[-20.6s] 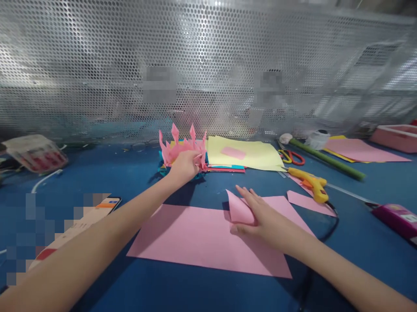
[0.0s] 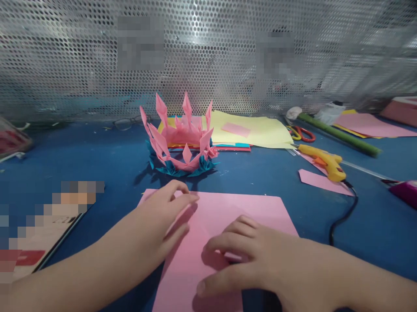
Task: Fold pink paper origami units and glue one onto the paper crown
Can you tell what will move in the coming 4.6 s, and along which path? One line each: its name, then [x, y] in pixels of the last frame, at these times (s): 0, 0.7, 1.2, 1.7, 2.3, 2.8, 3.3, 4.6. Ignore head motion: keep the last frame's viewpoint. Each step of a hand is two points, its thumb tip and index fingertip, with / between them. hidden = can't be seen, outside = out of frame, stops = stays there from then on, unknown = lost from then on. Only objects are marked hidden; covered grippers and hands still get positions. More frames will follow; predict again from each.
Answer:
smaller pink paper sheet: [202, 258] [204, 254] [214, 248] [215, 232] [216, 230] [216, 229] [216, 227] [213, 225]
right hand: outside/[198, 295] outside/[216, 310] [236, 248]/[213, 215] [240, 251]/[217, 191] [241, 240]/[211, 205] [238, 238]/[217, 253] [241, 237]/[216, 249] [240, 232]/[216, 241]

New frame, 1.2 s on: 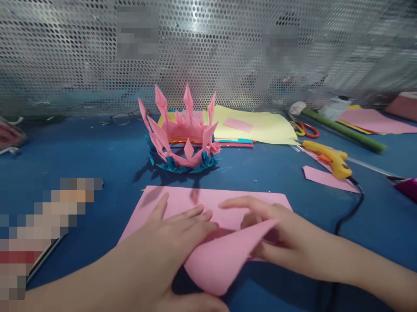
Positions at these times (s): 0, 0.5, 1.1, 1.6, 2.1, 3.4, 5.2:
smaller pink paper sheet: [218, 247] [219, 230] [220, 228] [220, 227] [219, 225] [216, 223] [213, 223]
left hand: [226, 304]/[219, 232] [187, 232]/[202, 231] [209, 234]/[213, 197] [208, 239]/[215, 205] [203, 228]/[218, 200] [186, 228]/[211, 197] unknown
right hand: [241, 247]/[217, 213] [246, 250]/[220, 189] [246, 239]/[215, 203] [243, 236]/[221, 252] [246, 235]/[220, 247] [244, 230]/[219, 239] [235, 242]/[210, 252]

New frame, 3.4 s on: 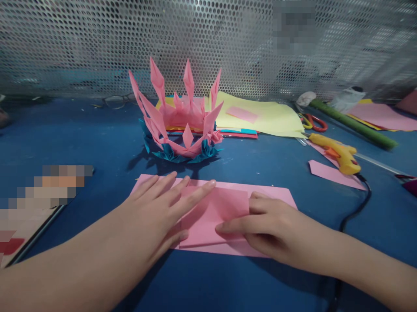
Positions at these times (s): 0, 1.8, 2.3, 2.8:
right hand: [245, 225]/[218, 233] [235, 238]/[207, 246] [240, 220]/[216, 236] [230, 240]/[218, 228]

